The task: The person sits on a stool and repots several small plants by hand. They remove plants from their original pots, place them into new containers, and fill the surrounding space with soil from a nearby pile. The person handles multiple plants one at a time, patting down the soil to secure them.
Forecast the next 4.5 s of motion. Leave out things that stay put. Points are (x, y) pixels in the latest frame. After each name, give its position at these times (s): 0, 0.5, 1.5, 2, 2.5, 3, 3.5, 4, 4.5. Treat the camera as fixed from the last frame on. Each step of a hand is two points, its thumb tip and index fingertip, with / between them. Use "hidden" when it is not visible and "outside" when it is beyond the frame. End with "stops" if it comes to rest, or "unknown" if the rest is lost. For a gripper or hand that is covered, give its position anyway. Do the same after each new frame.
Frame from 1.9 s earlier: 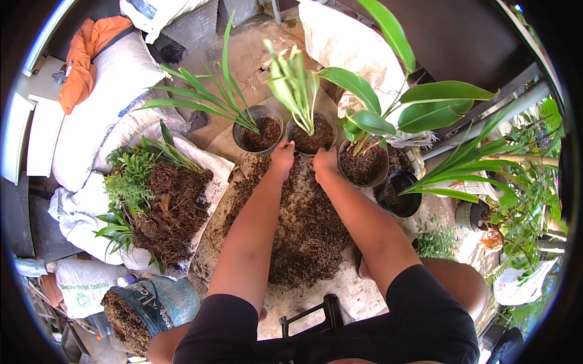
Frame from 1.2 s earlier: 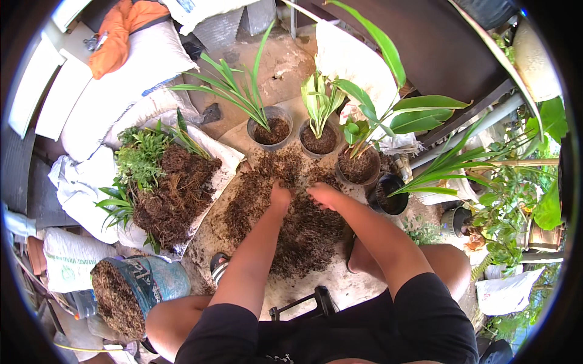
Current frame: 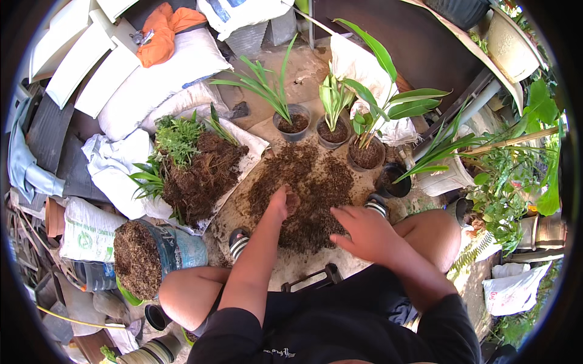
gray pot with long strap-leaved plant: (291, 121) (295, 121) (272, 162) (275, 176) (274, 190) (273, 190) (275, 189) (273, 190) (284, 187)
left hand: (285, 184)/(291, 188) (287, 130)/(281, 139) (246, 158)/(250, 154) (248, 180)/(250, 175) (272, 208)/(268, 206) (275, 193)/(248, 188) (275, 188)/(259, 179) (272, 194)/(259, 183) (281, 186)/(264, 177)
right hand: (336, 240)/(337, 214) (352, 255)/(352, 227) (347, 255)/(346, 228) (345, 256)/(346, 232) (349, 253)/(352, 232) (340, 253)/(341, 233) (339, 252)/(340, 232) (300, 218)/(309, 214) (308, 181)/(309, 179)

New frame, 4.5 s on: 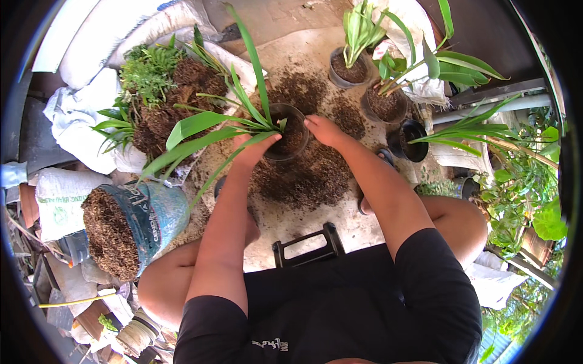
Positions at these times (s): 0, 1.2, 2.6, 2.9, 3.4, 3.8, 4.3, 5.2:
gray pot with long strap-leaved plant: (281, 131) (273, 130) (273, 130) (273, 130) (277, 133) (279, 130) (283, 142) (283, 143)
left hand: (277, 131)/(253, 117) (300, 182)/(293, 176) (262, 151)/(263, 142) (259, 150)/(263, 142) (272, 136)/(243, 125) (278, 118)/(253, 100) (280, 134)/(267, 128) (271, 132)/(261, 131)
right hand: (308, 123)/(308, 120) (316, 177)/(313, 168) (296, 126)/(290, 125) (297, 128)/(292, 128) (281, 114)/(278, 108) (300, 134)/(308, 124) (299, 127)/(297, 120) (261, 175)/(275, 156)

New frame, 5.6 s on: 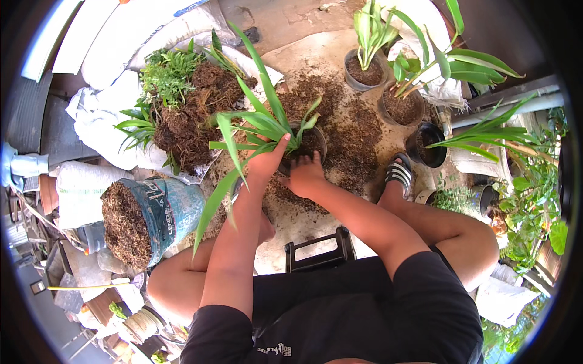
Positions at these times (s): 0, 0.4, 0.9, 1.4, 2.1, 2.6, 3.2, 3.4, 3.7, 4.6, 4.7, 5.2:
left hand: (290, 136)/(280, 132) (291, 133)/(281, 133) (290, 131)/(281, 131) (289, 131)/(283, 130) (298, 135)/(288, 128) (294, 132)/(280, 130) (296, 135)/(283, 129) (296, 136)/(287, 130) (295, 134)/(286, 133) (280, 142)/(275, 137) stops
right hand: (281, 178)/(297, 158) (284, 181)/(302, 160) (288, 177)/(300, 154) (295, 164)/(308, 141) (304, 162)/(317, 144) (286, 179)/(300, 166) (275, 174)/(284, 153) (276, 172)/(287, 155) (288, 169)/(304, 152) (328, 166)/(339, 136) (322, 171)/(333, 139) (319, 163)/(315, 149)

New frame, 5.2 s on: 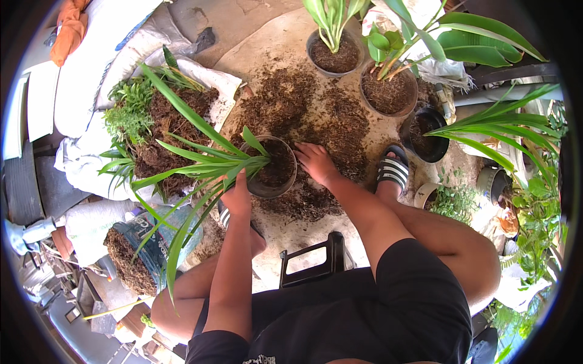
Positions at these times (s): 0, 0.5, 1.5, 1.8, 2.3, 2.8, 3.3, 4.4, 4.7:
gray pot with long strap-leaved plant: (268, 165) (265, 168) (261, 170) (262, 169) (260, 172) (257, 171) (261, 168) stops
left hand: (241, 168)/(236, 163) (245, 164)/(241, 159) (248, 154)/(248, 151) (250, 154)/(250, 151) (248, 156)/(247, 151) (245, 158)/(245, 154) (247, 157)/(245, 154) (250, 158)/(247, 160) (248, 162)/(243, 159)
right hand: (303, 165)/(295, 151) (291, 128)/(299, 125) (287, 148)/(289, 145) (280, 152)/(279, 147) (276, 153)/(286, 145) (262, 188)/(274, 172) (262, 199)/(267, 169) (274, 171)/(282, 147) (281, 174)/(281, 157)

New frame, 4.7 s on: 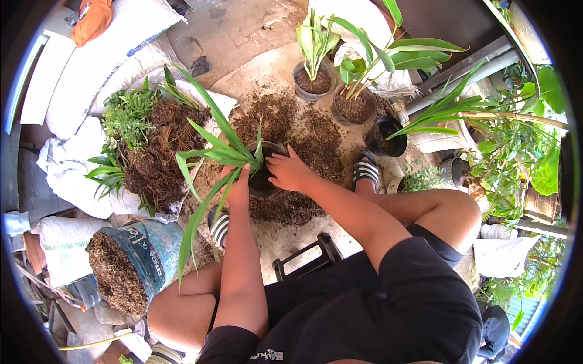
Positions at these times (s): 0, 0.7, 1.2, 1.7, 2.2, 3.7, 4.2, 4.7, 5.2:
gray pot with long strap-leaved plant: (262, 167) (263, 172) (261, 176) (263, 170) (265, 168) (260, 172) (266, 168) (266, 170) (281, 187)
left hand: (249, 164)/(244, 163) (244, 182)/(237, 179) (243, 187)/(238, 185) (248, 175)/(243, 173) (248, 169)/(246, 168) (239, 163)/(233, 160) (250, 168)/(231, 165) (246, 184)/(240, 177) (263, 176)/(263, 167)
right hand: (276, 178)/(274, 165) (286, 148)/(278, 132) (275, 153)/(262, 141) (309, 141)/(308, 136) (321, 185)/(345, 170) (270, 162)/(275, 158) (275, 157)/(277, 155) (278, 159)/(278, 155) (280, 173)/(276, 167)

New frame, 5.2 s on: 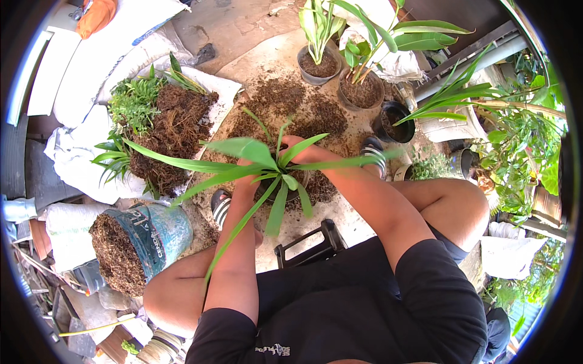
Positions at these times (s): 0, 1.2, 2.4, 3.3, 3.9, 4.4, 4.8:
gray pot with long strap-leaved plant: (282, 170) (288, 164) (292, 163) (290, 163) (292, 162) (290, 162) (296, 161)
left hand: (264, 160)/(264, 151) (260, 166)/(260, 156) (264, 165)/(265, 161) (262, 166)/(265, 163) (264, 169)/(264, 163) (264, 166)/(266, 162) (266, 168)/(267, 159)
right hand: (280, 156)/(277, 150) (276, 198)/(290, 179) (269, 200)/(276, 175) (261, 198)/(265, 170) (272, 198)/(285, 177) (277, 203)/(296, 188) (278, 202)/(286, 179)

